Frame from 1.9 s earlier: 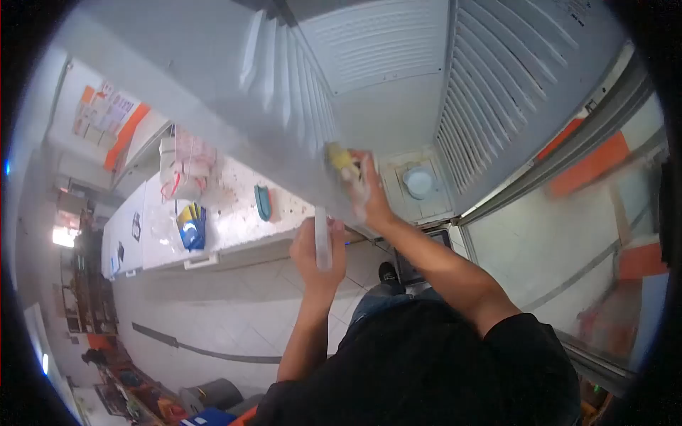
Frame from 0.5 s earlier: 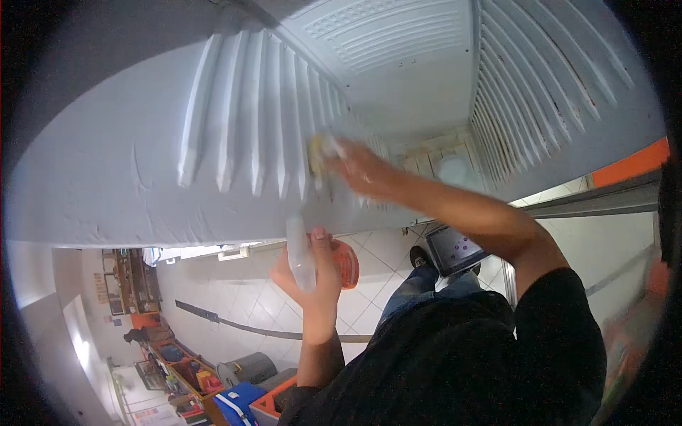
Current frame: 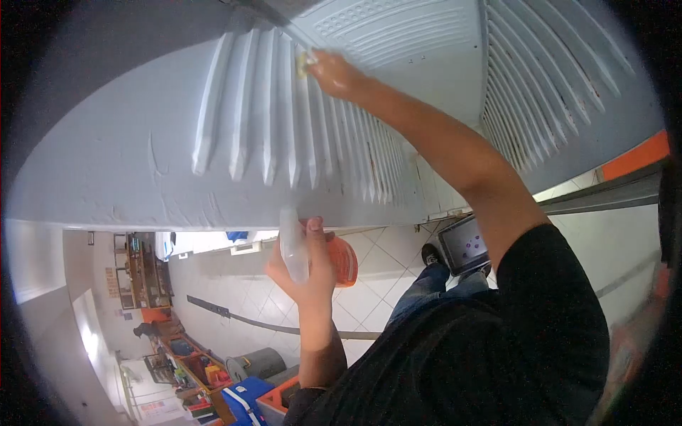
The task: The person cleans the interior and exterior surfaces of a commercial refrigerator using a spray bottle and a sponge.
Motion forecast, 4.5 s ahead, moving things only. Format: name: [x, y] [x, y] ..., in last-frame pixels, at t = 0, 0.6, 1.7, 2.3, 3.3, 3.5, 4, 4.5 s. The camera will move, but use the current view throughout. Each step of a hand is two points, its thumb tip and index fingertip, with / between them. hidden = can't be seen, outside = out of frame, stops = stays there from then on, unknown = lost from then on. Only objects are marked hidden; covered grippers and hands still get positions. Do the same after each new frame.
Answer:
yellow sponge: [304, 64] [312, 129] [265, 117] [266, 137] [314, 112] [340, 146] [338, 117] [332, 106]
orange spray bottle with white trigger: [322, 256] [317, 256] [307, 258] [317, 248] [344, 248] [351, 245] [366, 236] [368, 239]
left hand: [314, 221]/[318, 228] [308, 220]/[312, 225] [296, 226]/[302, 229] [300, 216]/[311, 219] [340, 219]/[343, 223] [350, 219]/[352, 221] [362, 208]/[364, 212] [360, 208]/[358, 211]
right hand: [306, 74]/[305, 66] [322, 143]/[314, 136] [287, 139]/[261, 137] [286, 151]/[265, 145] [327, 129]/[316, 115] [343, 162]/[336, 145] [344, 147]/[341, 140] [344, 124]/[343, 120]

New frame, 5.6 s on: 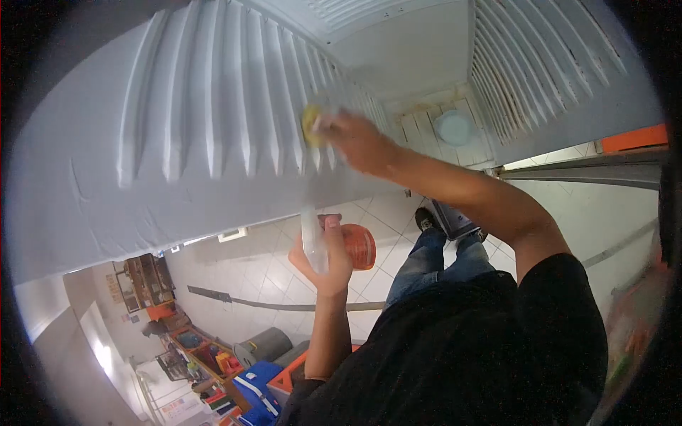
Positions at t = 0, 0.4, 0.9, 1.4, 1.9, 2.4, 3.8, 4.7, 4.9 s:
yellow sponge: [312, 125] [306, 105] [299, 70] [305, 56] [308, 60] [307, 49] [335, 140] [330, 84] [318, 133]
orange spray bottle with white trigger: [340, 244] [338, 239] [342, 232] [346, 222] [354, 204] [358, 197] [369, 202] [372, 199] [364, 207]
left hand: [332, 218]/[333, 217] [333, 207]/[336, 215] [337, 206]/[334, 206] [341, 198]/[344, 204] [340, 181]/[344, 183] [346, 179]/[351, 183] [354, 185]/[357, 187] [359, 183]/[357, 188] [348, 194]/[347, 193]
right hand: [338, 153]/[314, 140] [325, 134]/[309, 123] [302, 81]/[298, 76] [309, 70]/[307, 64] [316, 78]/[316, 75] [317, 66]/[310, 63] [340, 152]/[332, 139] [332, 90]/[330, 81] [331, 139]/[317, 133]

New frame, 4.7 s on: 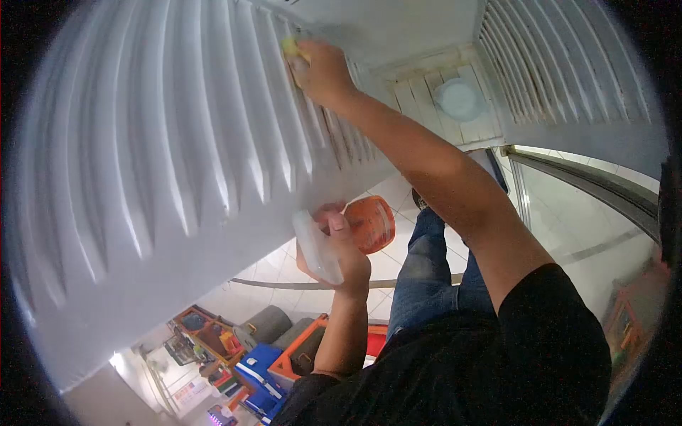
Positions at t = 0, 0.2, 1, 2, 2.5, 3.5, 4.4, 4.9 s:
yellow sponge: [292, 55] [270, 134] [288, 71] [305, 123] [311, 147] [303, 145] [441, 93] [426, 85]
orange spray bottle with white trigger: [352, 232] [339, 247] [355, 219] [348, 211] [356, 215] [352, 211] [356, 211] [351, 204]
left hand: [331, 212]/[331, 212] [313, 233]/[315, 224] [339, 204]/[345, 204] [334, 187]/[340, 197] [350, 194]/[353, 203] [342, 189]/[345, 198] [352, 197]/[347, 194] [346, 190]/[342, 187]
right hand: [295, 63]/[292, 50] [290, 140]/[269, 135] [294, 72]/[303, 48] [309, 131]/[314, 101] [317, 154]/[319, 127] [308, 151]/[311, 124] [450, 95]/[443, 82] [422, 96]/[420, 89]

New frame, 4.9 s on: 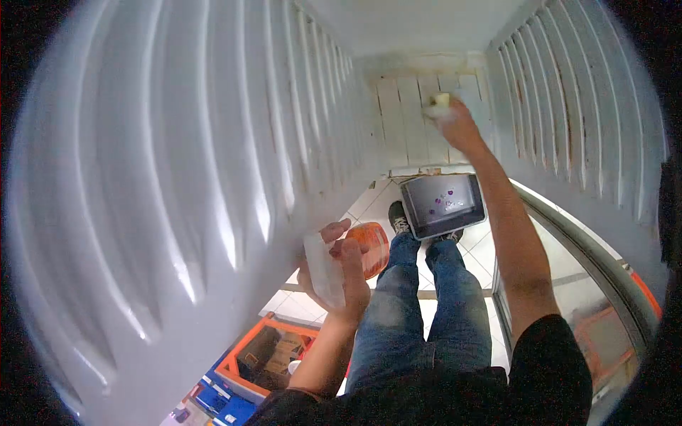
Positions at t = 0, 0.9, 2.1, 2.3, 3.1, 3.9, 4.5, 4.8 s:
yellow sponge: [440, 102] [325, 107] [338, 147] [326, 82] [328, 209] [313, 163] [323, 216] [309, 187]
orange spray bottle with white trigger: [352, 257] [372, 248] [387, 247] [379, 258] [372, 268] [367, 272] [369, 282] [368, 283]
left hand: [349, 239]/[340, 230] [364, 218]/[363, 227] [375, 216]/[377, 227] [364, 238]/[362, 241] [365, 253]/[357, 247] [354, 262]/[350, 258] [363, 270]/[359, 263] [363, 274]/[360, 270]
right hand: [433, 113]/[431, 104] [315, 128]/[338, 107] [332, 156]/[344, 135] [321, 127]/[336, 107] [343, 222]/[328, 202] [336, 188]/[312, 164] [345, 230]/[318, 214] [335, 196]/[302, 180]

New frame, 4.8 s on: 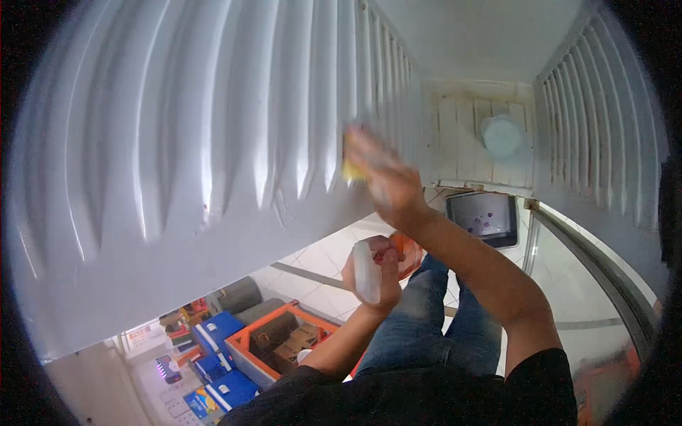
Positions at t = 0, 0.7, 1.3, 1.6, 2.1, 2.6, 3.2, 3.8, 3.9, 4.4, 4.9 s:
yellow sponge: [353, 160] [388, 110] [384, 63] [384, 93] [377, 66] [377, 116] [379, 121] [391, 129] [391, 96] [382, 50] [379, 32]
orange spray bottle with white trigger: [390, 259] [397, 236] [409, 221] [406, 215] [409, 215] [403, 234] [398, 250] [394, 246] [396, 243] [400, 235] [404, 232]
left hand: [386, 248]/[385, 246] [394, 219]/[392, 219] [403, 198]/[398, 202] [402, 194]/[398, 195] [407, 198]/[402, 194] [401, 222]/[396, 219] [396, 240]/[389, 239] [392, 234]/[384, 232] [394, 229]/[387, 229] [399, 223]/[391, 223] [402, 223]/[394, 219]
right hand: [374, 172]/[348, 151] [380, 113]/[391, 102] [379, 67]/[384, 64] [376, 98]/[381, 89] [379, 79]/[380, 62] [375, 132]/[377, 117] [369, 147]/[377, 133] [380, 137]/[386, 128] [381, 110]/[387, 104] [383, 65]/[389, 61] [381, 42]/[387, 43]

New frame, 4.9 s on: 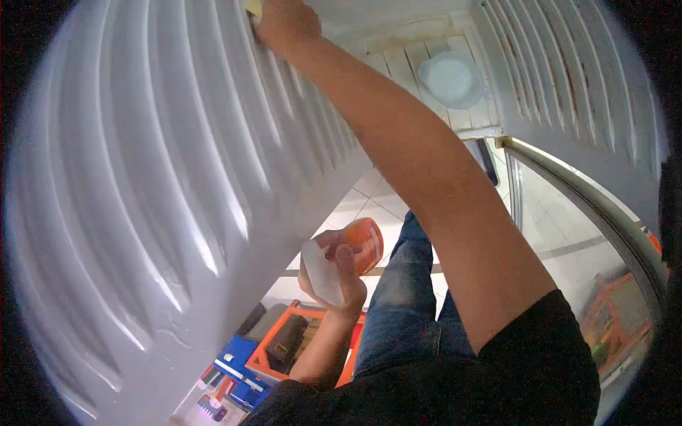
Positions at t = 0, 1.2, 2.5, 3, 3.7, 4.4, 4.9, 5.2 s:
yellow sponge: [253, 9] [265, 63] [308, 121] [289, 61] [291, 64] [274, 16] [282, 49] [333, 178]
orange spray bottle with white trigger: [348, 252] [341, 271] [353, 255] [367, 221] [366, 215] [367, 194] [378, 237] [372, 245]
left hand: [341, 246]/[333, 236] [333, 266]/[329, 255] [342, 235]/[342, 237] [359, 213]/[364, 208] [363, 197]/[357, 197] [356, 169]/[354, 171] [372, 224]/[367, 227] [363, 241]/[354, 231]
right hand: [258, 19]/[268, 16] [266, 81]/[274, 63] [298, 135]/[309, 116] [290, 77]/[296, 70] [295, 76]/[303, 66] [279, 26]/[288, 21] [289, 79]/[297, 72] [326, 180]/[333, 163]

